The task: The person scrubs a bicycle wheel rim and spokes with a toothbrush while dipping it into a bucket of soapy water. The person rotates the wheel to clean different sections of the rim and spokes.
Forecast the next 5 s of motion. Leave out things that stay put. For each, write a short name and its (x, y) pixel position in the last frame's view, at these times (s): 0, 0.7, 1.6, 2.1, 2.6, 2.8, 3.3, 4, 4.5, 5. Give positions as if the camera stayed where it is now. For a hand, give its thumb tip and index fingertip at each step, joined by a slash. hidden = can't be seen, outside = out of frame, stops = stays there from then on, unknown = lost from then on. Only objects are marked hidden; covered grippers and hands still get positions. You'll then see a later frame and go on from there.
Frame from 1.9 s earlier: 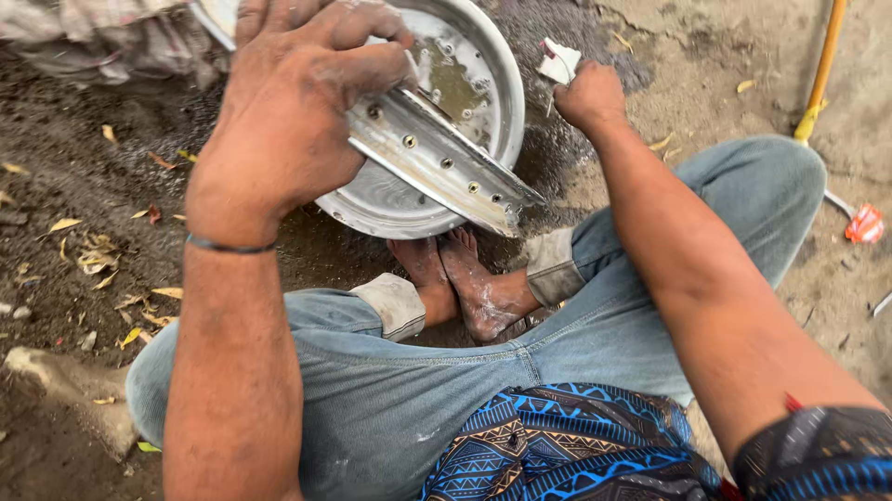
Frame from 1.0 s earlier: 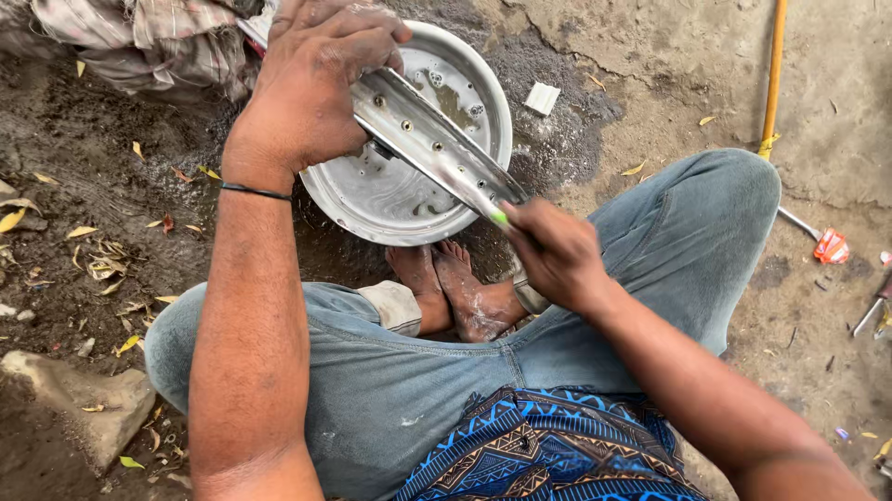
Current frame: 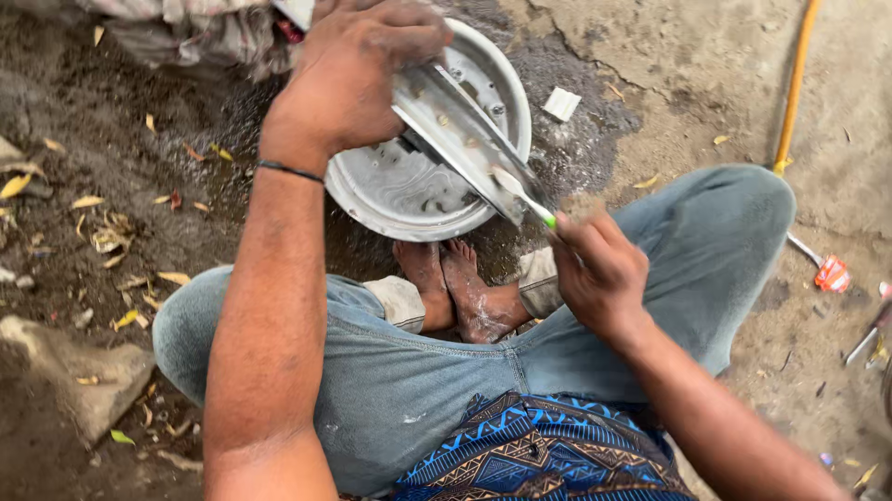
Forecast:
silver spoked wheel: (415, 109) (413, 112) (409, 98) (400, 111) (409, 106) (417, 106) (402, 95) (421, 95) stops
green and white toothbrush: (541, 212) (493, 129) (557, 220) (554, 219) (544, 193) (518, 155) (553, 207) (491, 159) (524, 200) (542, 215)
left hand: (396, 88)/(435, 62) (399, 92)/(439, 70) (446, 103)/(473, 107) (404, 84)/(440, 80) (405, 91)/(444, 78) (406, 89)/(442, 74) (406, 84)/(448, 76) (406, 87)/(451, 74) (405, 91)/(448, 76) (400, 93)/(444, 79)
right hand: (535, 210)/(542, 206) (521, 167)/(533, 171) (560, 221)/(569, 217) (553, 208)/(560, 207) (541, 198)/(549, 197) (536, 184)/(545, 185) (549, 204)/(557, 203) (520, 196)/(538, 196) (523, 205)/(534, 202) (538, 223)/(544, 218)

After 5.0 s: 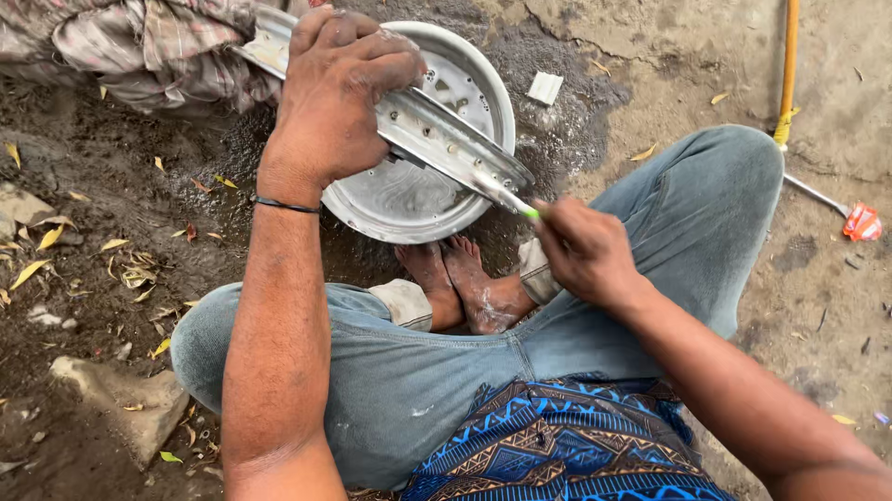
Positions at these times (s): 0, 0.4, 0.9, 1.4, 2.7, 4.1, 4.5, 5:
silver spoked wheel: (387, 111) (388, 110) (385, 117) (387, 115) (394, 114) (402, 116) (409, 111) (411, 108)
green and white toothbrush: (524, 209) (434, 136) (469, 145) (476, 138) (556, 201) (555, 217) (523, 202) (543, 212)
left hand: (372, 108)/(409, 89) (391, 106)/(413, 81) (381, 112)/(417, 85) (379, 106)/(417, 85) (381, 107)/(411, 78) (396, 105)/(412, 77) (402, 110)/(411, 75) (387, 107)/(412, 78)
right hand: (521, 217)/(526, 211) (464, 164)/(471, 151) (498, 173)/(508, 165) (499, 162)/(507, 156) (551, 207)/(573, 219) (544, 213)/(573, 226) (523, 212)/(550, 216) (540, 219)/(565, 226)

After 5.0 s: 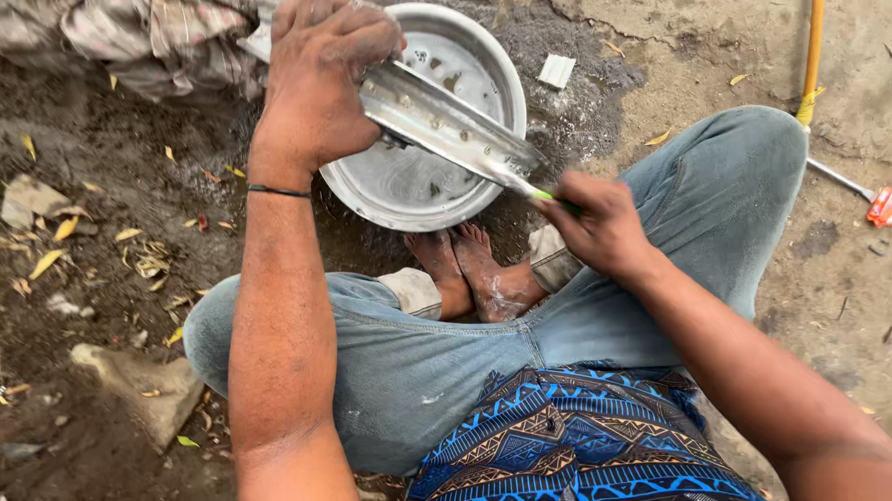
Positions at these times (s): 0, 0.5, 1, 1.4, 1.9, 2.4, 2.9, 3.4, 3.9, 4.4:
silver spoked wheel: (390, 97) (382, 96) (370, 97) (365, 102) (370, 101) (375, 105) (372, 104) (379, 96) (372, 87) (384, 103)
green and white toothbrush: (535, 192) (537, 181) (548, 181) (437, 138) (419, 117) (429, 139) (447, 128) (482, 116) (520, 130) (443, 86)
left hand: (368, 98)/(388, 66) (356, 100)/(369, 73) (355, 95)/(365, 63) (363, 91)/(363, 72) (368, 106)/(370, 84) (367, 104)/(374, 82) (362, 99)/(370, 78) (360, 90)/(380, 57) (425, 92)/(449, 72) (364, 78)/(387, 58)
right hand: (532, 199)/(559, 205) (524, 193)/(555, 197) (564, 196)/(576, 190) (480, 161)/(470, 140) (450, 156)/(439, 142) (478, 174)/(460, 156) (475, 160)/(463, 145) (523, 142)/(514, 131) (555, 156)/(550, 148) (503, 130)/(489, 115)

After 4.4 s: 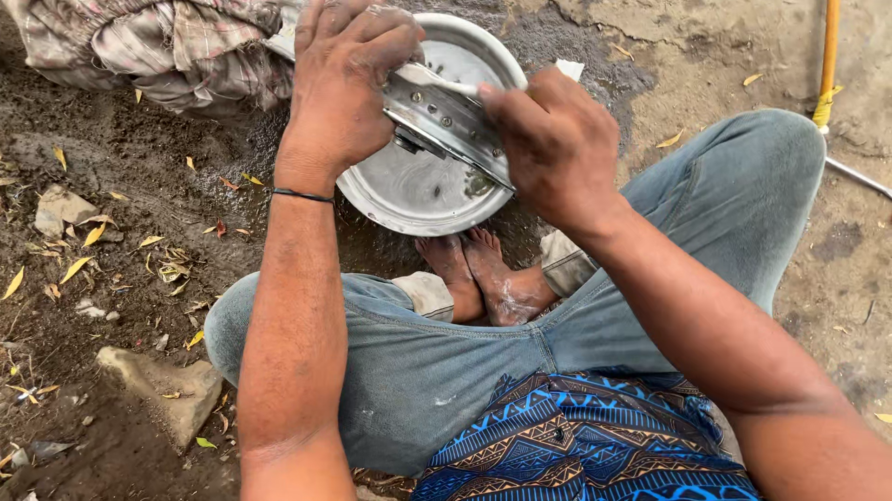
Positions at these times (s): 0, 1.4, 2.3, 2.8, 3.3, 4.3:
silver spoked wheel: (404, 104) (405, 94) (399, 98) (400, 95) (418, 87) (428, 96)
green and white toothbrush: (463, 89) (467, 114) (463, 97) (450, 87) (502, 95) (557, 153)
left hand: (385, 81)/(409, 61) (389, 83)/(409, 48) (378, 84)/(403, 57) (377, 83)/(403, 49) (368, 79)/(369, 49) (369, 114)/(336, 77)
right hand: (521, 133)/(508, 118) (518, 156)/(502, 139) (502, 132)/(498, 125) (504, 125)/(495, 116) (546, 130)/(546, 122) (562, 167)/(576, 167)

